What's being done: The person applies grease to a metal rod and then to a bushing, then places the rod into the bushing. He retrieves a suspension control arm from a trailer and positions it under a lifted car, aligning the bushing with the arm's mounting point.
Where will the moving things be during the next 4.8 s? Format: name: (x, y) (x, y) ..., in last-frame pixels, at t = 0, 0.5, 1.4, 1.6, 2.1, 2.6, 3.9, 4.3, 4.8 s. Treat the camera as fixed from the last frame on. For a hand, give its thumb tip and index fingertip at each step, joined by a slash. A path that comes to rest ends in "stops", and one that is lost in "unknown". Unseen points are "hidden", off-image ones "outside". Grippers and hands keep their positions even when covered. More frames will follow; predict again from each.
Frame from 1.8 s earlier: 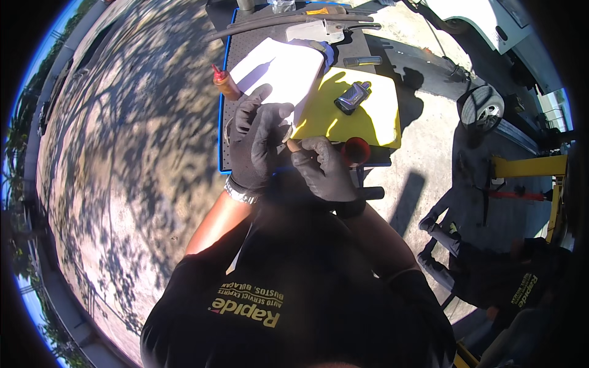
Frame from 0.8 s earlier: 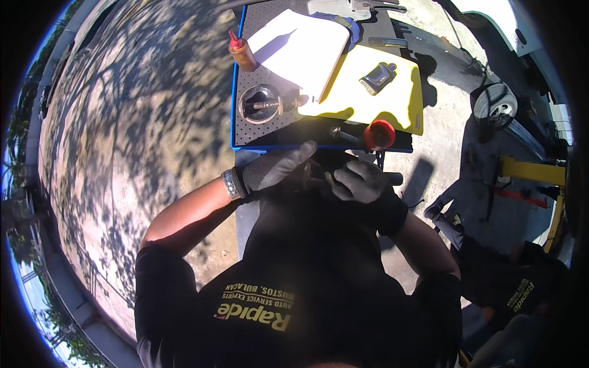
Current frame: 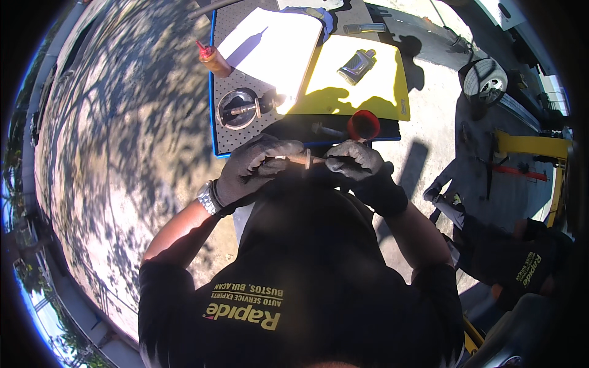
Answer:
long rusty flanged bolt: (306, 159) (303, 149) hidden hidden (283, 132) (311, 149) (295, 145) (307, 153) (316, 144)
large metal cam washer: (307, 159) (307, 148) hidden hidden hidden (279, 139) (282, 130) stops
left hand: (284, 159)/(294, 148) (282, 144)/(284, 131) (285, 131)/(286, 134) (288, 125)/(290, 124) (271, 131)/(282, 123) (290, 150)/(292, 133) (309, 183)/(301, 170) (307, 180)/(290, 161) (311, 173)/(295, 154)
right hand: (333, 170)/(330, 159) (331, 162)/(331, 151) (324, 151)/(313, 148) (309, 161)/(307, 149) (312, 143)/(314, 134) (342, 163)/(337, 152) (368, 150)/(369, 123) (372, 146)/(368, 118) (372, 143)/(371, 122)

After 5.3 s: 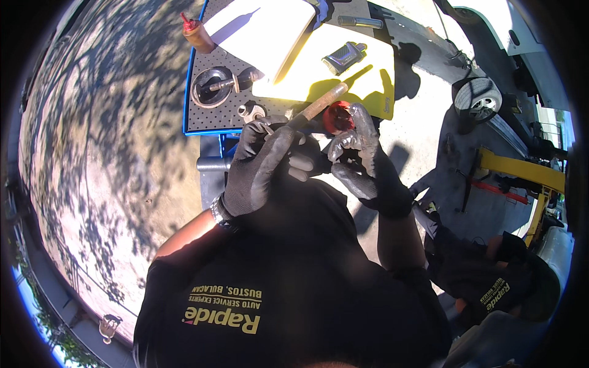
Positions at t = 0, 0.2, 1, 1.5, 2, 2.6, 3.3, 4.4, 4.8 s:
long rusty flanged bolt: (309, 111) (339, 113) (290, 125) (287, 115) (323, 115) (323, 112) (332, 111) (325, 111) (325, 108)
left hand: (284, 136)/(284, 126) (292, 137)/(306, 135) (270, 158)/(257, 133) (263, 148)/(251, 121) (294, 144)/(289, 129) (307, 156)/(287, 117) (296, 148)/(305, 124) (285, 146)/(294, 132) (298, 143)/(293, 110)
right hand: (332, 167)/(344, 109) (314, 152)/(316, 115) (342, 137)/(350, 121) (348, 136)/(357, 106) (318, 169)/(336, 113) (332, 150)/(316, 124) (341, 142)/(326, 118) (330, 158)/(310, 120) (328, 147)/(319, 106)

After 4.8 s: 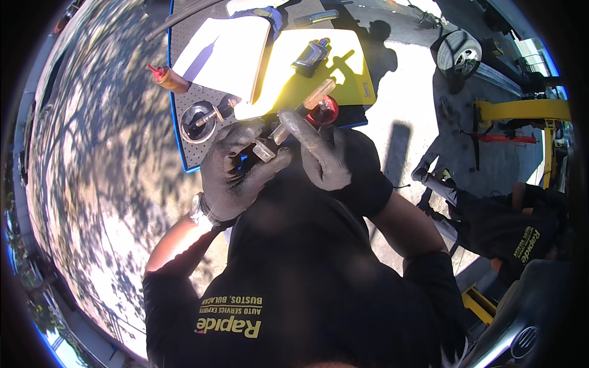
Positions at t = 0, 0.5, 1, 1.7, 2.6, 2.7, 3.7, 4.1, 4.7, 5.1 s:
long rusty flanged bolt: (296, 116) (295, 110) (278, 104) (252, 123) (282, 136) (283, 136) (259, 135) (253, 135) (272, 143) (279, 140)
left hand: (282, 156)/(267, 128) (243, 132)/(285, 131) (228, 138)/(270, 139) (248, 160)/(225, 139) (267, 176)/(251, 160) (270, 178)/(254, 160) (237, 170)/(222, 151) (212, 164)/(243, 164) (254, 180)/(233, 166) (230, 161)/(256, 165)
right hand: (316, 149)/(294, 115) (302, 152)/(289, 126) (310, 130)/(281, 110) (334, 130)/(333, 108) (309, 140)/(313, 101) (314, 136)/(316, 100) (330, 130)/(324, 115) (319, 134)/(320, 92) (300, 146)/(284, 120) (306, 142)/(291, 120)

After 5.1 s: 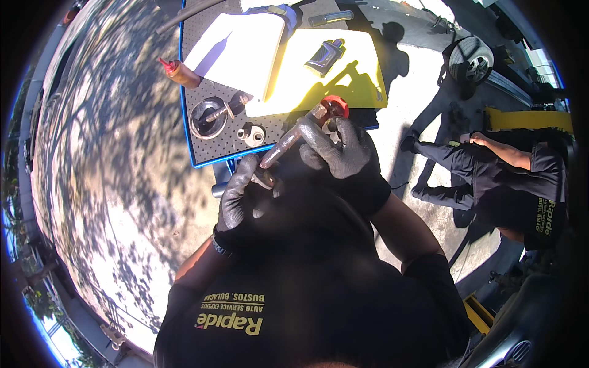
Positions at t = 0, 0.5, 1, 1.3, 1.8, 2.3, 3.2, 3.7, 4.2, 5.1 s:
long rusty flanged bolt: (290, 140) (275, 136) (303, 172) (309, 185) (315, 153) (310, 144) (283, 115) (251, 133) (276, 141) (251, 128)
left hand: (239, 159)/(266, 164) (231, 161)/(249, 173) (266, 204)/(249, 164) (278, 219)/(259, 173) (271, 195)/(263, 169) (271, 183)/(277, 167) (237, 148)/(265, 161) (230, 169)/(224, 158) (230, 167)/(248, 169) (247, 182)/(227, 164)
right hand: (317, 143)/(303, 121) (344, 132)/(342, 115) (338, 179)/(335, 113) (374, 206)/(335, 147) (321, 169)/(312, 134) (294, 187)/(277, 155) (317, 142)/(311, 121) (342, 126)/(346, 106) (315, 142)/(312, 110) (271, 204)/(245, 162)

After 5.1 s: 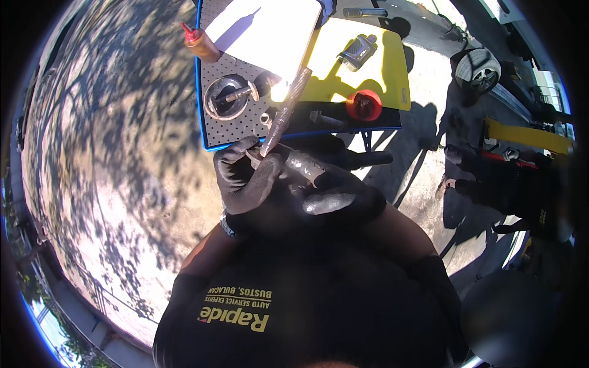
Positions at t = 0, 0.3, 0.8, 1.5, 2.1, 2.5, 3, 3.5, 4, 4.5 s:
long rusty flanged bolt: (284, 112) (281, 143) (206, 135) (220, 135) (232, 137) (240, 129) (242, 134) (245, 140) (240, 131) (250, 136)
large metal cam washer: (272, 119) hidden hidden hidden hidden (271, 97) (279, 107) (281, 116) (269, 107) (284, 122)
left hand: (274, 170)/(254, 149) (256, 174)/(243, 166) (189, 168)/(177, 154) (198, 162)/(188, 141) (215, 161)/(199, 140) (227, 159)/(209, 144) (227, 161)/(211, 144) (224, 166)/(213, 145) (225, 156)/(206, 129) (212, 151)/(227, 140)
right hand: (307, 198)/(276, 149) (308, 144)/(294, 122) (268, 125)/(269, 107) (281, 123)/(281, 104) (288, 124)/(286, 106) (268, 116)/(270, 96) (285, 99)/(276, 91) (290, 111)/(281, 98) (291, 113)/(281, 95) (288, 122)/(268, 104)

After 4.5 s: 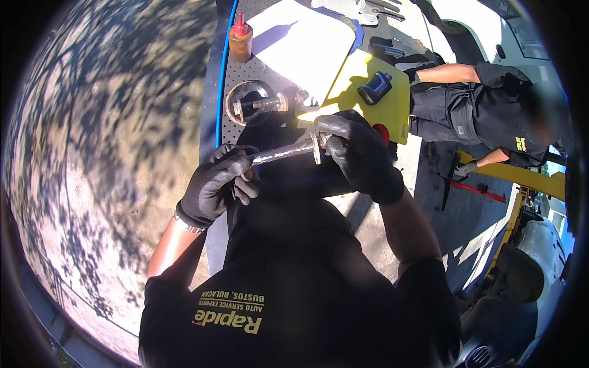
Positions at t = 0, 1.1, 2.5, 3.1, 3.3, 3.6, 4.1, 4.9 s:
long rusty flanged bolt: (283, 153) (302, 160) (294, 145) stops
large metal cam washer: (316, 145) (342, 158) hidden (312, 135) (312, 135) (312, 135) hidden hidden
steel hex nut: (325, 141) (352, 153) hidden hidden hidden hidden hidden hidden
short silver bolt: hidden hidden hidden (340, 141) (349, 135) (366, 166) (371, 158) (375, 154)
left hand: (237, 160)/(249, 151) (258, 162)/(268, 161) (329, 143)/(332, 129) (346, 171)/(344, 155) (353, 171)/(350, 157) (361, 178)/(375, 161) (378, 146)/(378, 138) (397, 172)/(403, 152)
right hand: (325, 146)/(312, 126) (360, 153)/(355, 137) (372, 149)/(376, 142) (377, 150)/(382, 130) (395, 155)/(406, 120) (397, 149)/(404, 121) (404, 156)/(418, 132) (414, 152)/(427, 128)

